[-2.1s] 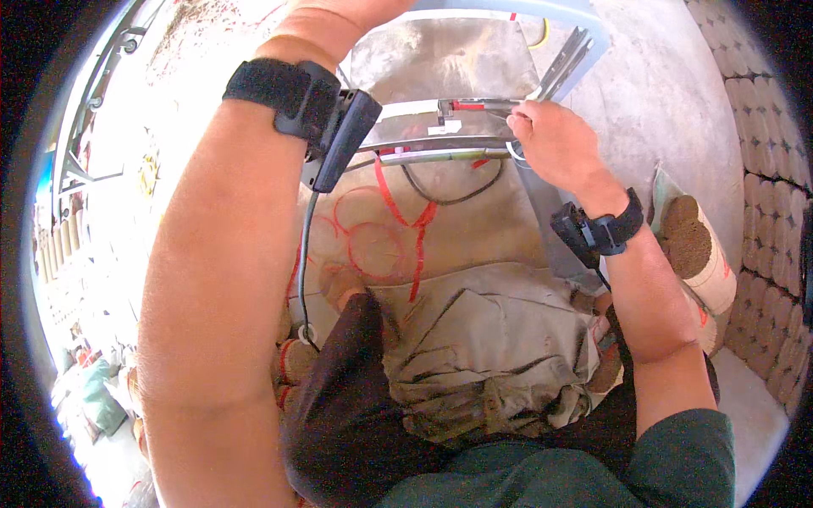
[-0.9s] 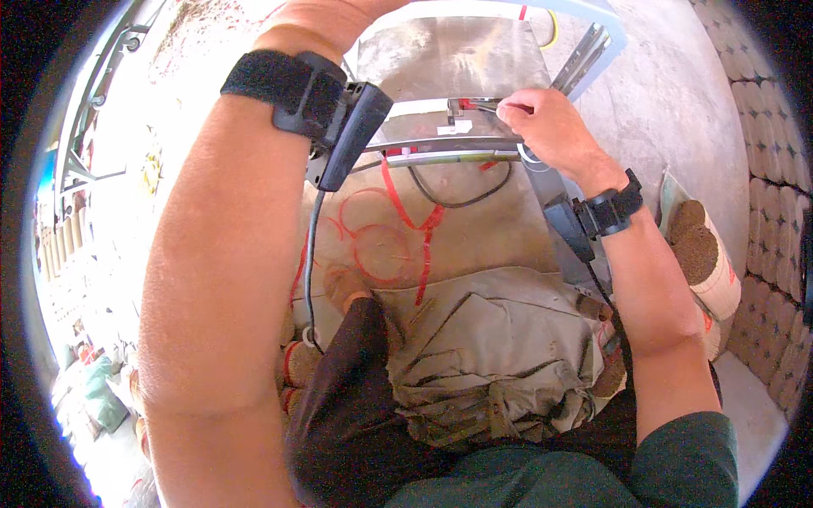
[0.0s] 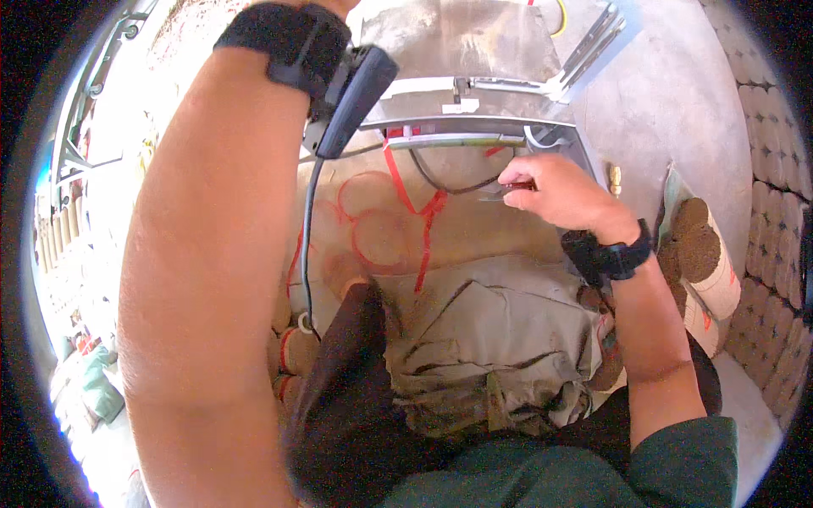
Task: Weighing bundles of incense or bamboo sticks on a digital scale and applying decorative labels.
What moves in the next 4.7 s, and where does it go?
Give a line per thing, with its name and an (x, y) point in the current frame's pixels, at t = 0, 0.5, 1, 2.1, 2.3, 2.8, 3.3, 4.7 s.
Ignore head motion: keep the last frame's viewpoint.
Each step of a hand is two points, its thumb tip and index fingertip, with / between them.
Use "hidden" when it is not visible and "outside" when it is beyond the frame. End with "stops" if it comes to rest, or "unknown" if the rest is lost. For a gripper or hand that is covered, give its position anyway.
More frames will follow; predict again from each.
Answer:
grey strapping machine with arch frame: (460, 104) (461, 113) (461, 122) (468, 150) stops
red plastic strap: (405, 194) (405, 194) (419, 231) (462, 313) (444, 302) (417, 276) (424, 255) (440, 258)
small metal snips: (511, 190) (502, 217) (495, 239) (495, 239) (495, 239) (482, 245) (459, 257) hidden
right hand: (512, 204)/(508, 188) (418, 219)/(420, 183) (419, 262)/(415, 264) (464, 294)/(458, 290) (478, 302)/(475, 309) (493, 234)/(487, 220) (465, 269)/(462, 264) (446, 244)/(450, 251)

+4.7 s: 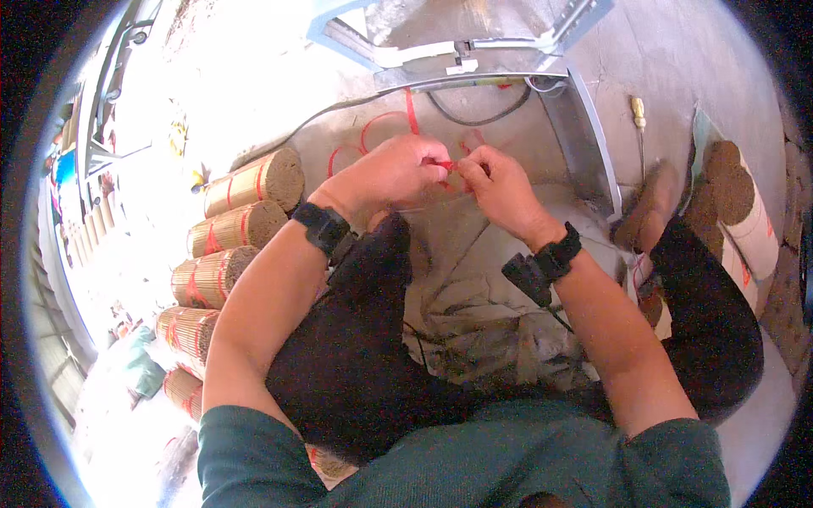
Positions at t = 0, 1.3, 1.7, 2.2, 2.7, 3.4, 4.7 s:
grey strapping machine with arch frame: (462, 66) (458, 63) (460, 56) (464, 12) outside outside hidden
red plastic strap: (442, 165) (396, 103) (407, 103) (400, 96) (411, 80) (418, 72) (423, 48)
left hand: (440, 174)/(435, 174) (399, 127)/(400, 120) (433, 134)/(428, 123) (392, 86)/(395, 88) (393, 43)/(391, 43) (401, 37)/(397, 34) (397, 14)/(405, 21)
right hand: (458, 165)/(465, 175) outside outside unknown

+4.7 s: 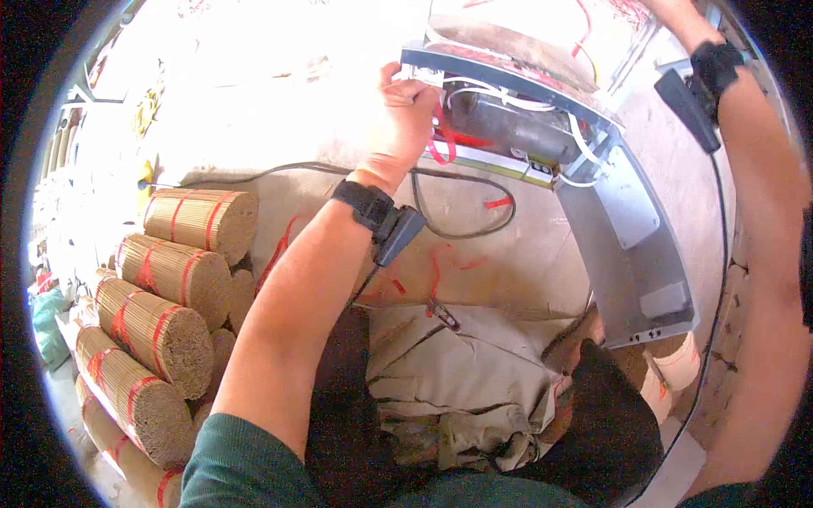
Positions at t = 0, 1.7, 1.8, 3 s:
red plastic strap: (442, 142) (455, 124) stops
left hand: (434, 93)/(436, 103) (439, 68)/(441, 64) (438, 68)/(439, 64) (446, 69)/(441, 62)

